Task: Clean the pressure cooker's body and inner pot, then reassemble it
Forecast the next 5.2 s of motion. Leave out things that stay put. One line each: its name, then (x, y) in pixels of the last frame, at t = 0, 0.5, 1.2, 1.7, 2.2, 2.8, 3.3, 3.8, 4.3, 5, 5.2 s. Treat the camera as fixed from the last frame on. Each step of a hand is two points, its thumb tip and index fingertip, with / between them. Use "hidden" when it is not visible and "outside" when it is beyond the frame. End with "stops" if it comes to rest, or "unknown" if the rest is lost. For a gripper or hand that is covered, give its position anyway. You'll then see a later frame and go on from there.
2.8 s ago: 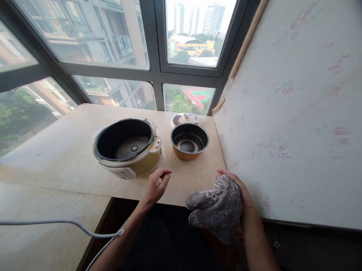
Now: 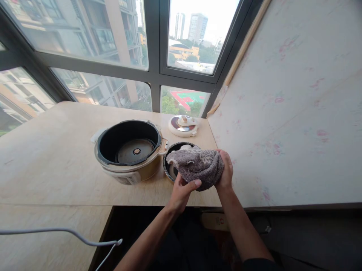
black and copper inner pot: (175, 161) (175, 161) (175, 161) (186, 162) (187, 161) (193, 164) (195, 160) (196, 162) (193, 164) stops
gray-purple patterned cloth: (199, 166) (197, 161) (205, 152) (181, 169) (182, 170) (184, 172) (181, 176) (195, 174) (202, 161) (177, 163) (176, 171)
left hand: (200, 182)/(194, 164) (198, 173)/(195, 160) (171, 175)/(166, 168) (173, 174)/(163, 159) (172, 173)/(164, 159) (173, 173)/(172, 160) (169, 166)/(170, 160) (169, 166)/(166, 160) (171, 167)/(167, 160) (171, 168)/(169, 159) (168, 166)/(169, 160)
right hand: (224, 151)/(217, 153) (203, 173)/(207, 156) (203, 143)/(207, 137) (178, 153)/(180, 152) unknown

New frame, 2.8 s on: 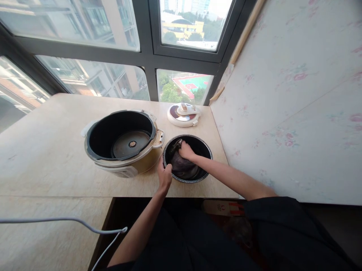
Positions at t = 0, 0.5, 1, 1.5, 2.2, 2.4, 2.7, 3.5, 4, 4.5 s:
gray-purple patterned cloth: (183, 163) (179, 169) (193, 167) (201, 153) (175, 155) (174, 164) (181, 173) (208, 166) (189, 147) (184, 170)
left hand: (170, 166)/(170, 153) (166, 158)/(167, 152) (166, 159)/(163, 152) (168, 160)/(164, 152) (169, 161)/(166, 151) (164, 158)/(167, 152) (161, 158)/(167, 153) (165, 156)/(167, 148) stops
right hand: (181, 150)/(178, 145) (174, 167)/(168, 165) (194, 176)/(185, 185) (210, 157)/(199, 160) (182, 146)/(171, 136) (175, 155)/(162, 145) (183, 167)/(168, 167) (213, 162)/(203, 159) (193, 141)/(184, 139) (187, 164)/(176, 161)

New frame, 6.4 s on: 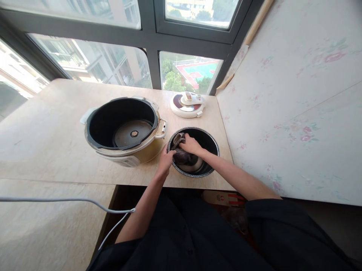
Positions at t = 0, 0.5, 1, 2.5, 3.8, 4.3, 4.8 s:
black and copper inner pot: (193, 152) (191, 151) (191, 151) (188, 148) (187, 146) (187, 156) (187, 153)
gray-purple patterned cloth: (182, 152) (195, 164) (182, 146) (179, 157) (236, 169) (215, 155) (200, 163)
left hand: (175, 151)/(174, 140) (174, 156)/(169, 139) (173, 155)/(171, 138) (171, 153)/(167, 139) (194, 162)/(190, 165) (187, 153)/(189, 151) (181, 154)/(182, 156)
right hand: (181, 144)/(183, 139) (199, 158)/(194, 159) (188, 138)/(186, 133) (181, 154)/(171, 152) (251, 171)/(244, 160) (216, 158)/(213, 150) (198, 170)/(191, 153)

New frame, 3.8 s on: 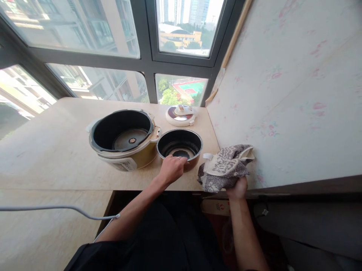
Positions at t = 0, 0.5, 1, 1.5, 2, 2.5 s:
black and copper inner pot: (180, 149) (180, 156) (179, 154) (175, 160) (171, 164) (167, 172)
gray-purple patterned cloth: (225, 168) (203, 154) (190, 161) (195, 146) (194, 153) (188, 170)
left hand: (186, 163)/(184, 167) (180, 154)/(181, 153) (174, 154)/(175, 157) (157, 169)/(159, 167) (152, 175)/(155, 165) (167, 168)/(166, 171)
right hand: (237, 167)/(231, 159) (204, 157)/(202, 150) (188, 167)/(181, 152) (191, 138)/(192, 140) (194, 146)/(193, 148) (193, 168)/(184, 157)

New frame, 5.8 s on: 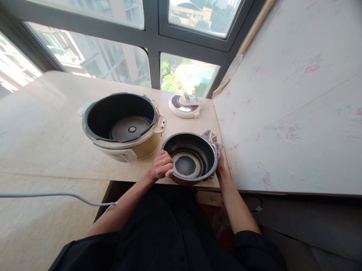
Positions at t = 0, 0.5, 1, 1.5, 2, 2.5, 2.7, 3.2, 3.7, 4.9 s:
black and copper inner pot: (189, 159) (187, 159) (184, 160) (181, 156) (180, 159) (183, 159) (186, 160) (184, 160) (182, 162) (183, 168)
gray-purple patterned cloth: hidden (216, 152) (215, 157) (210, 163) (235, 186) (205, 180) (207, 183) (215, 180) (205, 165) (212, 171)
left hand: (173, 172)/(169, 171) (169, 164)/(164, 150) (165, 170)/(164, 154) (161, 158)/(165, 146) (160, 158)/(166, 142) (167, 155)/(167, 144) (192, 179)/(192, 163) (198, 186)/(189, 185) (193, 190)/(176, 188) (180, 188)/(169, 190)

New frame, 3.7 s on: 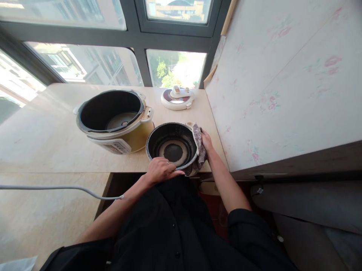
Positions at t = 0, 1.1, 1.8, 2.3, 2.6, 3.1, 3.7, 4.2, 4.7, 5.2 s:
black and copper inner pot: (172, 147) (173, 153) (172, 150) (173, 148) (172, 148) (174, 150) (176, 152) (172, 153) (145, 87) (66, 64)
gray-purple patterned cloth: (198, 150) (205, 154) (213, 145) (214, 151) (211, 147) (207, 144) hidden hidden (157, 151) (157, 151)
left hand: (183, 171)/(168, 172) (170, 170)/(161, 174) (170, 165)/(161, 170) (169, 161)/(163, 167) (152, 152)/(148, 147) (159, 158)/(159, 150) (148, 165)/(151, 152) (143, 165)/(148, 148) (90, 104)/(111, 100) outside/(33, 51)
right hand: (196, 129)/(193, 129) (185, 133)/(185, 131) (220, 121)/(221, 122) (225, 126)/(224, 125) unknown

